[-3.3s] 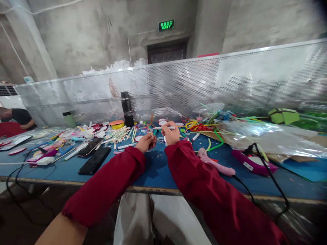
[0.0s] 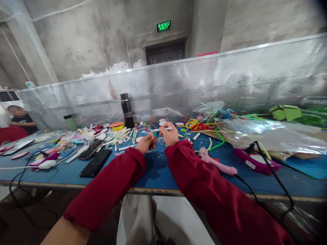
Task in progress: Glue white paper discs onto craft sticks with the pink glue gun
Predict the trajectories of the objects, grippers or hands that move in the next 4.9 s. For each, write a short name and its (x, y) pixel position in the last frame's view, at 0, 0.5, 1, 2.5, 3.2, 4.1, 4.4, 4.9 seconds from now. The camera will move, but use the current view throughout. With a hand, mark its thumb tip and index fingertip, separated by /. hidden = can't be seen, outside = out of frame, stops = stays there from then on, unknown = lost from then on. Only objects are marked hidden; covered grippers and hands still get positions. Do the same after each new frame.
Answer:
white marker pen: (162, 129) hidden hidden (167, 127) (162, 128) (149, 128) (149, 135) (156, 137)
wooden craft stick with teal tip: (155, 135) (155, 135) (155, 135) (154, 135) (142, 137) (138, 137) (135, 137) (137, 133)
left hand: (157, 136)/(155, 141) (157, 136)/(156, 141) (157, 136)/(155, 141) (156, 135)/(155, 140) (146, 138)/(146, 144) (142, 139)/(145, 143) (139, 138)/(141, 141) (141, 134)/(143, 139)

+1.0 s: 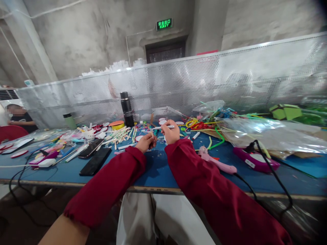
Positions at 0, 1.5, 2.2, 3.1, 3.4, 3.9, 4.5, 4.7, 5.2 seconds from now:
white marker pen: hidden (168, 126) (162, 127) (149, 127) (149, 134) (156, 136) (145, 146) (143, 145) (141, 146)
wooden craft stick with teal tip: (155, 133) (154, 134) (142, 136) (138, 136) (135, 136) (137, 131) (133, 128) (135, 128) (137, 130)
left hand: (157, 135)/(156, 140) (156, 134)/(155, 139) (146, 137)/(146, 142) (142, 137)/(145, 142) (139, 137)/(141, 140) (141, 133)/(143, 137) (137, 128)/(140, 133) (138, 130)/(141, 135) (141, 132)/(144, 137)

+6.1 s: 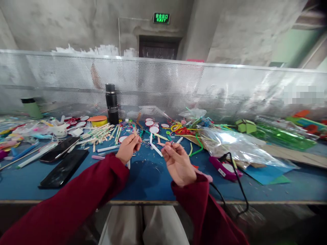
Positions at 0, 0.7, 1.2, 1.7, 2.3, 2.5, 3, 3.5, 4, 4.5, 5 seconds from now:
wooden craft stick with teal tip: (135, 132) (129, 130) (122, 131) (134, 134) (143, 146) (149, 148) (159, 163) (160, 164) (160, 164) (159, 164) (158, 160)
left hand: (140, 136)/(141, 142) (135, 133)/(137, 138) (128, 132)/(130, 139) (137, 137)/(139, 143) (148, 150)/(149, 158) (151, 155)/(151, 164) (112, 137)/(113, 145) (103, 133)/(106, 139) (88, 139)/(91, 145) (88, 141)/(92, 147) (107, 146)/(109, 150)
right hand: (168, 148)/(175, 148) (170, 144)/(173, 153) (158, 135)/(160, 142) (153, 140)/(155, 144) (145, 146)/(146, 151) (151, 147)/(153, 153) (160, 160)/(163, 168) (160, 161)/(163, 169) (159, 160)/(162, 168) (159, 160)/(162, 168) (159, 158)/(159, 163)

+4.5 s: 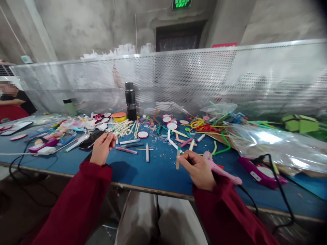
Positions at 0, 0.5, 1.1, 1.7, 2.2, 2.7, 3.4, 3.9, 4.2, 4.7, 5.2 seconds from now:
wooden craft stick with teal tip: (178, 159) (177, 155) (166, 154) (166, 145) (162, 148) (152, 152) stops
white paper disc with red rim: (143, 135) (143, 135) (143, 135) (143, 135) (143, 135) (143, 135) (143, 135) (146, 135) (153, 126) (168, 134) (171, 134)
left hand: (114, 134)/(116, 139) (129, 139)/(130, 143) (163, 160)/(163, 165) (142, 130)/(140, 133) (142, 132)/(138, 135) (139, 129)/(137, 132) (141, 132)/(141, 132) (144, 136)/(143, 136) (153, 133)/(152, 133) (149, 127)/(149, 128) (159, 126)/(156, 127)
right hand: (178, 156)/(181, 164) (178, 153)/(178, 159) (166, 154)/(166, 158) (166, 142)/(168, 145) (161, 145)/(164, 146) (153, 149)/(155, 150) (155, 148)/(157, 150) (163, 136)/(166, 139) (161, 132)/(160, 135) (172, 134)/(173, 128) (174, 134)/(175, 128)

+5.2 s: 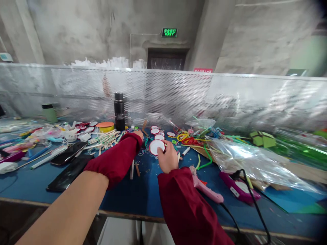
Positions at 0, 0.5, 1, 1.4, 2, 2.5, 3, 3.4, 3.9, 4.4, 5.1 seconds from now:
white paper disc with red rim: (157, 147) (150, 143) (146, 137) (148, 135) (140, 136) (136, 131) (143, 140) (147, 143) (142, 136) (144, 139) (142, 140)
left hand: (146, 137)/(143, 138) (139, 136)/(138, 136) (146, 139)/(145, 140) (145, 138)/(145, 140) (138, 133)/(136, 136) (132, 131)/(133, 130) (140, 137)/(144, 134) (144, 138)/(149, 135) (144, 136)/(143, 129) (141, 134)/(144, 133) (142, 140)/(143, 138)
right hand: (160, 147)/(161, 141) (151, 145)/(148, 143) (147, 142)/(145, 140) (148, 139)/(148, 141) (142, 143)/(142, 144) (141, 143)/(145, 149) (153, 136)/(152, 140) (151, 136)/(153, 141) (151, 134)/(150, 138) (148, 139)/(150, 140) (144, 141)/(148, 138)

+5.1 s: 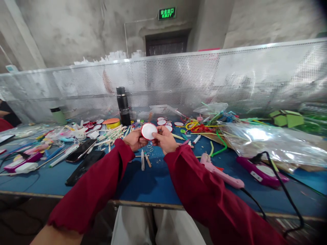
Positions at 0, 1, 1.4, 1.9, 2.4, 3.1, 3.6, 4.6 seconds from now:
white paper disc with red rim: (149, 131) (145, 138) (146, 136) (156, 128) (152, 131) (146, 137) (146, 140) (155, 128)
left hand: (149, 131)/(150, 130) (149, 126)/(147, 129) (146, 125)/(145, 126) (158, 135)/(156, 131) (156, 134)/(154, 133) (147, 128)/(144, 127) (148, 128)/(144, 129) (146, 124)/(149, 125)
right hand: (152, 133)/(155, 130) (147, 135)/(152, 137) (148, 137)/(150, 127) (157, 129)/(159, 121) (154, 131)/(156, 124) (149, 137)/(150, 132) (148, 139)/(149, 134) (158, 129)/(160, 123)

